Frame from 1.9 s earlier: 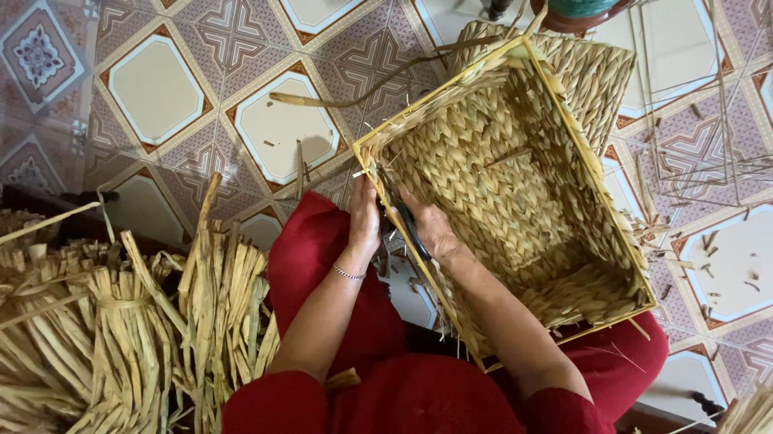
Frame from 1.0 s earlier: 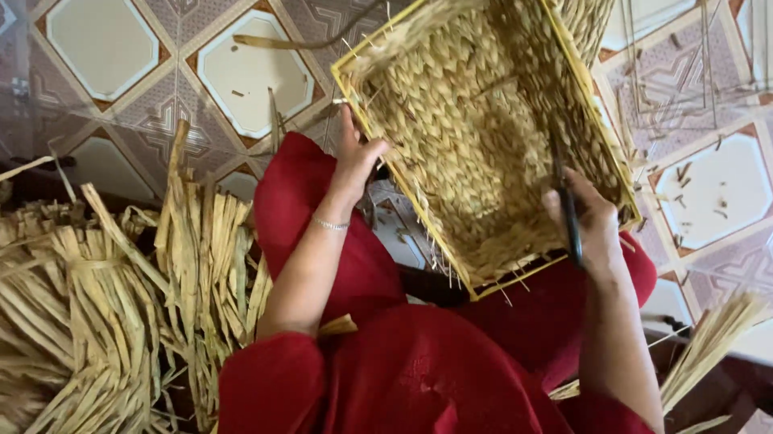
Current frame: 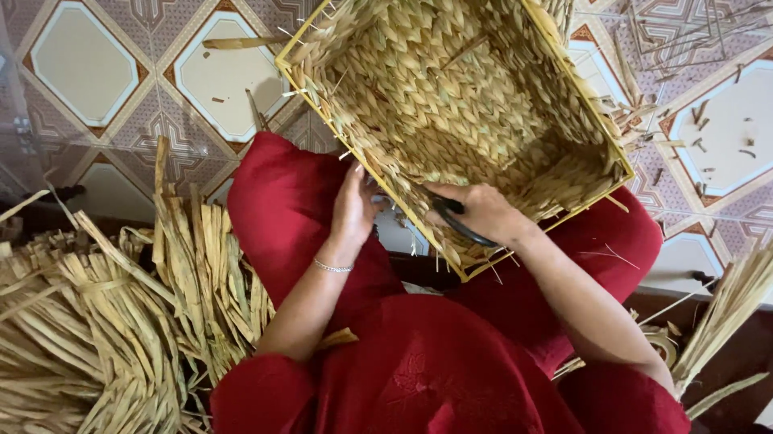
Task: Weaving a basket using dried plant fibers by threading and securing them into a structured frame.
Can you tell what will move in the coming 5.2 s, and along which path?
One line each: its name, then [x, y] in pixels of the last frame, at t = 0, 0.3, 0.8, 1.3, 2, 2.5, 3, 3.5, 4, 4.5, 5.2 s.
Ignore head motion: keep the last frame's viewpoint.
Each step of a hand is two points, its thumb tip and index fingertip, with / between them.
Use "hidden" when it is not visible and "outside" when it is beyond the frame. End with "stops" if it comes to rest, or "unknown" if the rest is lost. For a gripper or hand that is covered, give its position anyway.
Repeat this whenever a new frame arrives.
woven basket with yellow frame: [453, 108] [456, 108] [458, 106] [453, 102] [481, 111] [511, 122] [573, 271] [538, 234] [579, 285] [556, 227] [560, 258]
black scissors: [452, 215] [440, 216] [449, 211] [449, 224] [706, 348] [681, 320] [647, 309] [603, 325] [599, 332] [596, 346] [574, 342]
left hand: [354, 166]/[366, 158] [373, 171]/[382, 158] [375, 176]/[384, 160] [375, 168]/[381, 153] [511, 289]/[512, 251] [508, 250]/[499, 251] [423, 311]/[431, 295] [377, 276]/[379, 244] [547, 314]/[589, 316] [549, 247]/[572, 253] [595, 258]/[599, 257]
right hand: [429, 219]/[426, 184] [421, 222]/[416, 187] [430, 213]/[427, 179] [429, 223]/[427, 187] [717, 337]/[712, 303] [672, 311]/[708, 281] [617, 298]/[700, 281] [557, 322]/[625, 304] [550, 328]/[623, 313] [548, 341]/[621, 332] [530, 335]/[594, 325]

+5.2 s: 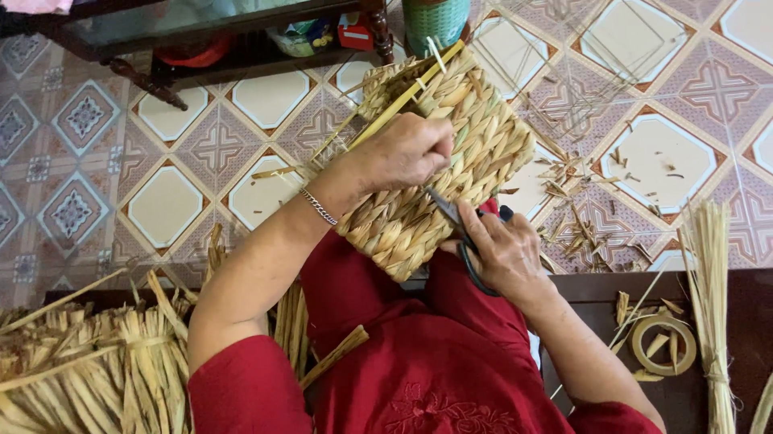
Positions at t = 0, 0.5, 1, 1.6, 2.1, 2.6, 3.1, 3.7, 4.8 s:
woven basket with yellow frame: [423, 163] [409, 158] [406, 158] [401, 152] [401, 152] [400, 151] [401, 150] [401, 150] [414, 181]
black scissors: [469, 234] [520, 233] [506, 221] [533, 237] [512, 244] [501, 240] [502, 236] [499, 234] [528, 151]
left hand: [440, 158]/[442, 157] [501, 161]/[497, 156] [499, 169]/[492, 162] [505, 175]/[509, 167] [508, 173]/[508, 179] [498, 189]/[500, 183] [502, 186]/[501, 180] [501, 190]/[501, 182] [467, 86]/[472, 85]
right hand: [446, 247]/[462, 202] [498, 242]/[526, 202] [482, 228]/[507, 187] [511, 243]/[546, 211] [488, 247]/[517, 210] [480, 240]/[507, 207] [477, 240]/[510, 204] [476, 231]/[510, 197] [502, 166]/[529, 118]

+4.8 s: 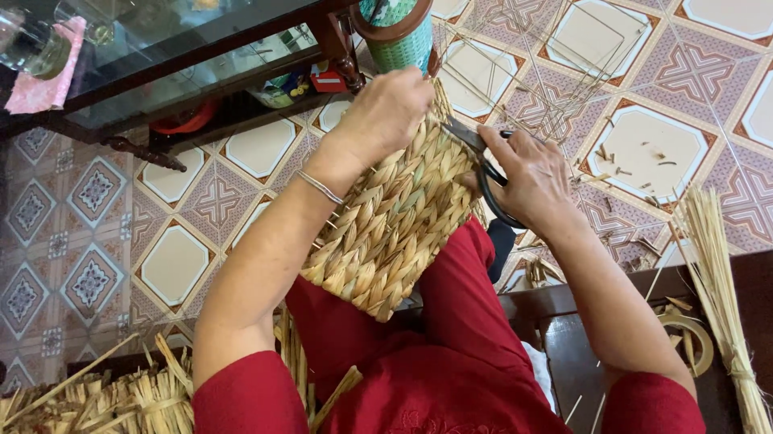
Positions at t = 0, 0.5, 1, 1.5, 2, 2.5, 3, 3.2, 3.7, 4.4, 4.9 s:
woven basket with yellow frame: [386, 205] [384, 204] [385, 205] [384, 205] [380, 205] [378, 206] [377, 206] [377, 206] [377, 206] [370, 209] [394, 220]
black scissors: [486, 163] [455, 159] [494, 170] [468, 175] [457, 173] [449, 177] [471, 164] [453, 155] [457, 149] [500, 174] [562, 222]
left hand: [416, 109]/[420, 107] [424, 105]/[419, 102] [401, 145]/[408, 143] [417, 135]/[410, 134] [418, 127]/[411, 126] [421, 126]/[411, 127] [337, 62]/[340, 62] [356, 89]/[358, 92] [331, 84]/[335, 76] [282, 240]/[296, 246] [345, 263]/[345, 271]
right hand: [462, 181]/[482, 130] [431, 170]/[450, 122] [469, 186]/[487, 136] [447, 193]/[458, 143] [439, 194]/[450, 137] [428, 189]/[445, 141] [453, 181]/[470, 128] [434, 175]/[453, 119] [438, 155]/[460, 102] [483, 165]/[495, 146] [548, 206]/[556, 194]

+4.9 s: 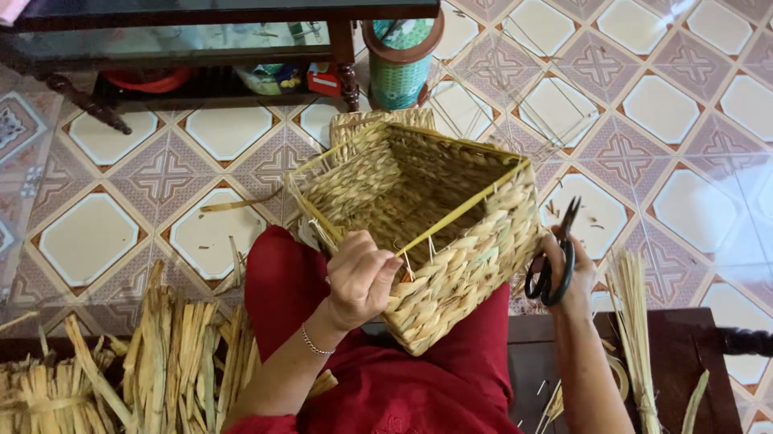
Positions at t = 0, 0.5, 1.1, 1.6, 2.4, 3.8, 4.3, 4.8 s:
woven basket with yellow frame: [417, 229] [421, 241] [409, 239] [387, 234] [411, 242] hidden hidden hidden
black scissors: [556, 253] [529, 360] [554, 342] [572, 362] [650, 429] stops
left hand: [402, 258]/[391, 267] [352, 230]/[342, 238] [336, 232]/[333, 233] [312, 238]/[313, 244] [334, 236]/[344, 239] [146, 392]/[146, 386] [159, 377]/[148, 369] [137, 376]/[138, 377]
right hand: [547, 238]/[550, 230] [512, 346]/[515, 335] [536, 331]/[563, 314] [558, 371]/[587, 353] [573, 331]/[578, 321] unknown

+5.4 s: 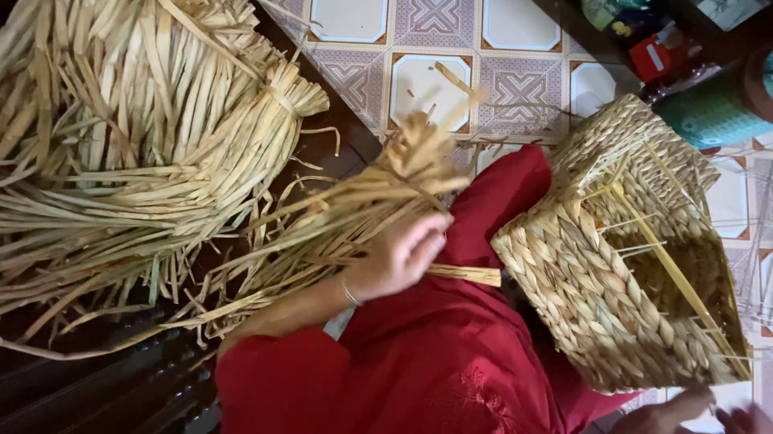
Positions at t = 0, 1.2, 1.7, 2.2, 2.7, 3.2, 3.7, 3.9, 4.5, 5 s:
loose bunch of golden dried fibers: [356, 217] [369, 203] [369, 199] [538, 277] stops
single dried fiber strand: hidden hidden hidden [533, 223] [656, 423] outside [739, 371] [730, 365] [720, 355] [714, 349]
left hand: [443, 236]/[446, 223] [377, 180]/[372, 171] [372, 176]/[375, 170] [508, 237]/[515, 228] [605, 399]/[621, 396] [756, 365]/outside [725, 345]/[713, 352] [728, 341]/[712, 355] [693, 318]/[687, 317] [714, 331]/[695, 324]

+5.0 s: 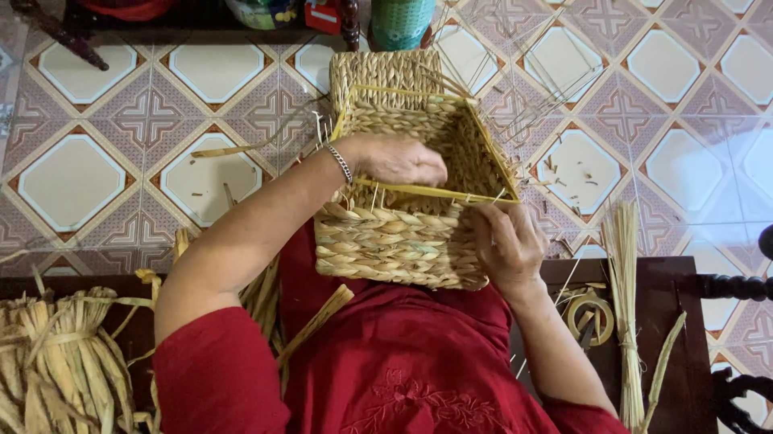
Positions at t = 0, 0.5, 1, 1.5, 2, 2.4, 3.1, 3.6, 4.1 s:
single dried fiber strand: [445, 190] [437, 193] [441, 192] [444, 214] [507, 205] [482, 229] [496, 223] [497, 221] [502, 224]
left hand: [438, 179]/[441, 179] [413, 191]/[430, 175] [404, 184]/[417, 180] [433, 227]/[420, 228] [464, 202]/[489, 193] [468, 218]/[475, 208] [455, 191]/[465, 187] [470, 204]/[489, 193] [436, 188]/[450, 183]
right hand: [478, 209]/[482, 206] [478, 216]/[483, 211] [478, 215]/[486, 208] [474, 210]/[478, 193] [475, 232]/[471, 214] [500, 225]/[513, 212] [511, 226]/[517, 235] [510, 235]/[522, 231] [507, 255]/[521, 256]

